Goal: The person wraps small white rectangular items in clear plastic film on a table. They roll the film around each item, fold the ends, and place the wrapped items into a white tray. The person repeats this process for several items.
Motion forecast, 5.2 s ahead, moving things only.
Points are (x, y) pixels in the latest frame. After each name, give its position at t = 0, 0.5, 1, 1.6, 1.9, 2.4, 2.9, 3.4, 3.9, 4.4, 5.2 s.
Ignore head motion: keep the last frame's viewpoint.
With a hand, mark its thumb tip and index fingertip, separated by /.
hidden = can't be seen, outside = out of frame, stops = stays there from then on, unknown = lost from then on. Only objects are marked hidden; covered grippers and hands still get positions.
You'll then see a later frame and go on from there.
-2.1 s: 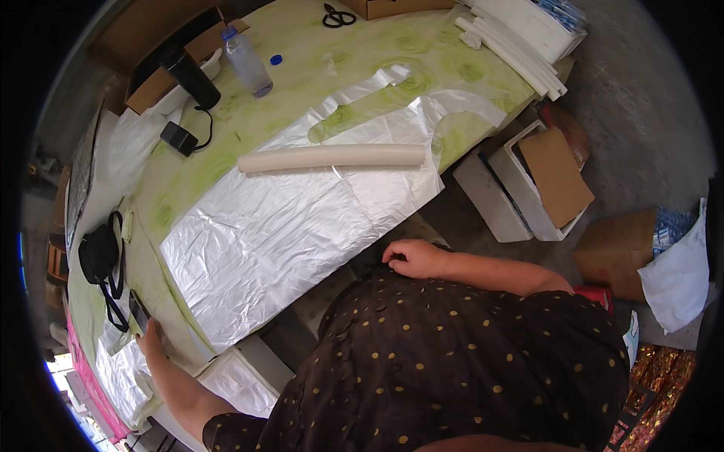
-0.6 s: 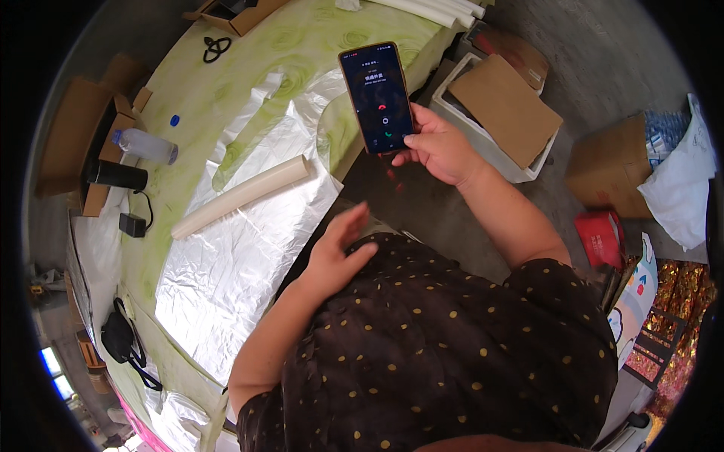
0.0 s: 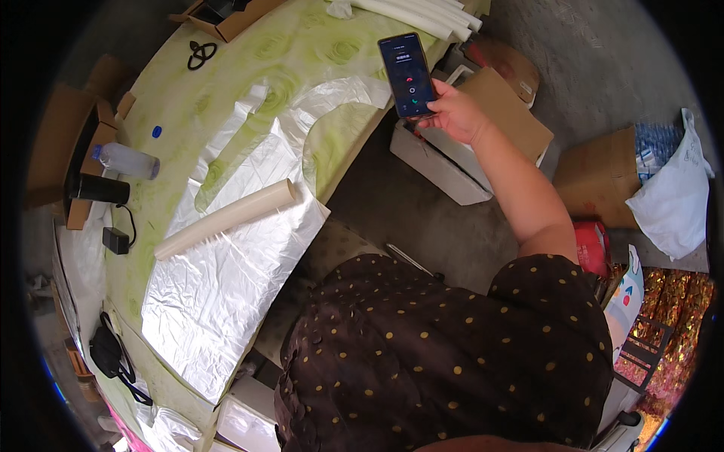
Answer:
black smartphone: (408, 76) (404, 41) stops
cream foam tube: (225, 218) (225, 218) (225, 218) (225, 218) (225, 218) (225, 218) (225, 218) (215, 216) (236, 252) (233, 257) (233, 257)
thin clear plastic sheet: (232, 243) (232, 243) (232, 243) (232, 243) (232, 243) (232, 243) (232, 243) (232, 243) (232, 243) (232, 243) (222, 257)
left hand: (303, 377)/(295, 371) (306, 373)/(298, 369) (309, 378)/(303, 374) (314, 383)/(310, 380) (317, 383)/(313, 380) (322, 381)/(319, 378) (328, 383)/(326, 380) (217, 342)/(199, 336) (224, 323)/(197, 316) (215, 325)/(191, 317) (194, 322)/(172, 321)
right hand: (428, 105)/(412, 86) (431, 55)/(436, 40) (426, 53)/(432, 51) (433, 62)/(441, 64) (431, 83)/(443, 82) (418, 186)/(420, 179) (386, 181)/(384, 169) (282, 197)/(258, 179) (295, 290)/(270, 251) (298, 248)/(281, 221) (286, 164)/(269, 143)

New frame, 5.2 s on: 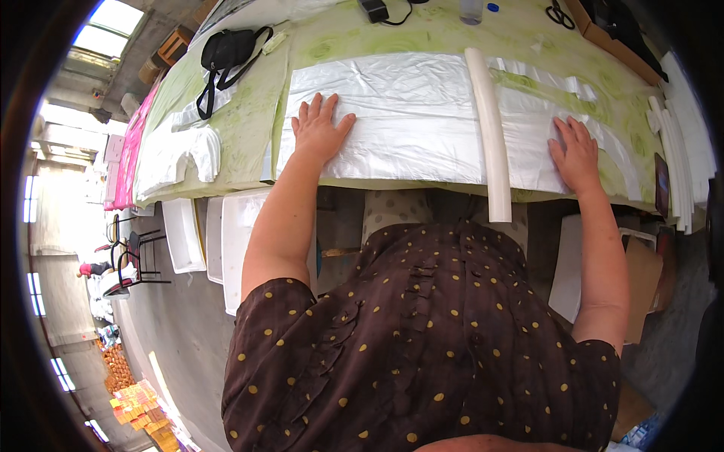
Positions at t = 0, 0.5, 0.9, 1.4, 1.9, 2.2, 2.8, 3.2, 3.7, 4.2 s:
cream foam tube: (491, 132) (491, 132) (491, 132) (493, 144) (501, 154) (493, 152) stops
thin clear plastic sheet: (430, 119) (441, 126) (446, 123) (446, 123) (446, 123) (451, 122) (453, 120) (486, 115) (470, 124) (412, 125)
left hand: (353, 118)/(333, 96) (341, 98)/(321, 81) (345, 91)/(328, 65) (483, 178)/(486, 132) (501, 168)/(517, 136) (531, 182)/(535, 165) (536, 150)/(530, 143) (558, 125)/(544, 103) (456, 63)/(452, 57) (384, 89)/(374, 70)
right hand: (552, 143)/(557, 120) (550, 150)/(555, 133) (539, 158)/(547, 136) (524, 210)/(530, 190) (530, 195)/(538, 177) (546, 206)/(554, 190) (550, 170)/(554, 154) (558, 135)/(566, 101) (614, 152)/(630, 140) (567, 194)/(573, 178)

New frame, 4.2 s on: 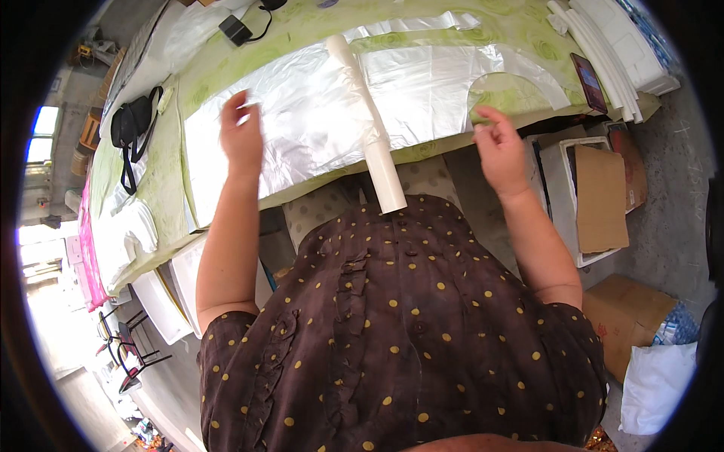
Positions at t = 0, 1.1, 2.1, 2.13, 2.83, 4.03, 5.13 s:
cream foam tube: (368, 121) (351, 126) (313, 140) (312, 142) (291, 149) (263, 164) (205, 196)
thin clear plastic sheet: (311, 124) (307, 112) (294, 128) (294, 130) (283, 128) (266, 134) (211, 166)
left hand: (257, 107)/(244, 93) (345, 113)/(349, 88) (321, 140)/(321, 120) (321, 140)/(322, 120) (260, 184)/(260, 175) (229, 130)/(233, 125) (210, 187)/(196, 174)
right hand: (477, 129)/(478, 112) (369, 181)/(360, 167) (318, 81)/(320, 46) (308, 97)/(305, 63) (334, 208)/(321, 193) (277, 233)/(268, 222) (354, 211)/(344, 207)

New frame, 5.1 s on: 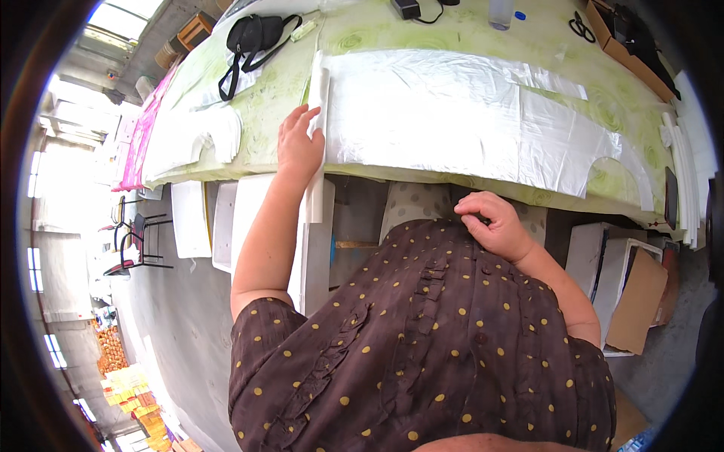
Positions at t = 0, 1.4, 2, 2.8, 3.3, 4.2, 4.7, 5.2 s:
cream foam tube: (317, 136) (429, 127) (429, 110) (428, 119) (448, 126) (463, 142) (519, 222) (548, 246)
thin clear plastic sheet: (319, 113) (424, 111) (422, 95) (418, 103) (438, 111) (449, 123) (451, 125) (462, 135)
left hand: (325, 130)/(315, 112) (441, 145)/(404, 110) (455, 140)/(435, 113) (441, 104)/(429, 97) (389, 50)/(370, 40) (410, 68)/(408, 70) (411, 75)/(408, 73) (449, 95)/(436, 58)
right hand: (466, 219)/(461, 212) (443, 221)/(464, 153) (464, 221)/(469, 162) (464, 228)/(471, 171) (483, 227)/(481, 181) (492, 224)/(495, 174) (545, 311)/(555, 271) (557, 323)/(568, 290)

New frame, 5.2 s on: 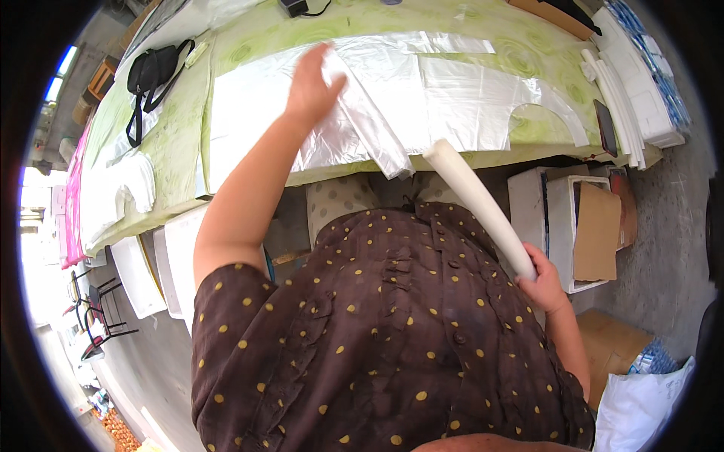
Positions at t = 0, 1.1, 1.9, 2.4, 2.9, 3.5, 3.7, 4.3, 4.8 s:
cream foam tube: (485, 207) (436, 68) stops
thin clear plastic sheet: (369, 119) (387, 170) (385, 149) (364, 98) (367, 106) (375, 144) (379, 152) (376, 121) (378, 121)
left hand: (348, 81)/(329, 47) (362, 161)/(387, 141) (367, 154)/(376, 119) (355, 131)/(331, 92) (356, 124)/(350, 91) (368, 173)/(380, 126) (354, 174)/(384, 144) (358, 130)/(354, 130) (367, 120)/(360, 95)
right hand: (518, 279)/(519, 244) (403, 163)/(384, 133) (392, 146)/(390, 138) (370, 99)/(376, 97) (381, 108)/(385, 98) (389, 153)/(389, 139) (407, 169)/(397, 147) (394, 131)/(403, 131) (398, 128)/(402, 130)

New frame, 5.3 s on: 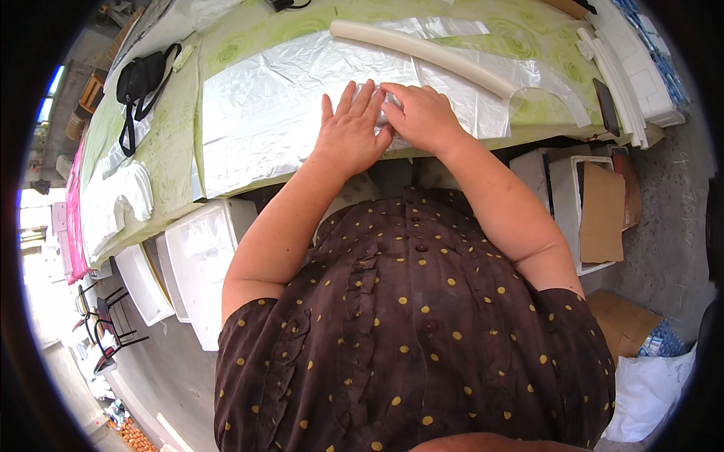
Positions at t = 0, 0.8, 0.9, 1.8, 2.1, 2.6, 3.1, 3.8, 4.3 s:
thin clear plastic sheet: (380, 112) (381, 109) (380, 107) (369, 110) (378, 150) (395, 169) (386, 171) (193, 269) (216, 257)
left hand: (388, 127)/(378, 89) (385, 123)/(376, 87) (385, 122)/(375, 86) (352, 137)/(339, 111) (362, 146)/(372, 142) (375, 157)/(381, 151) (367, 173)/(361, 157) (189, 265)/(184, 252) (222, 259)/(206, 251)
right hand: (390, 106)/(388, 93) (386, 105)/(386, 93) (385, 105)/(385, 93) (386, 105)/(385, 89) (393, 140)/(383, 115) (401, 156)/(401, 139) (394, 151)/(394, 138) (379, 160)/(372, 147) (390, 163)/(384, 152)

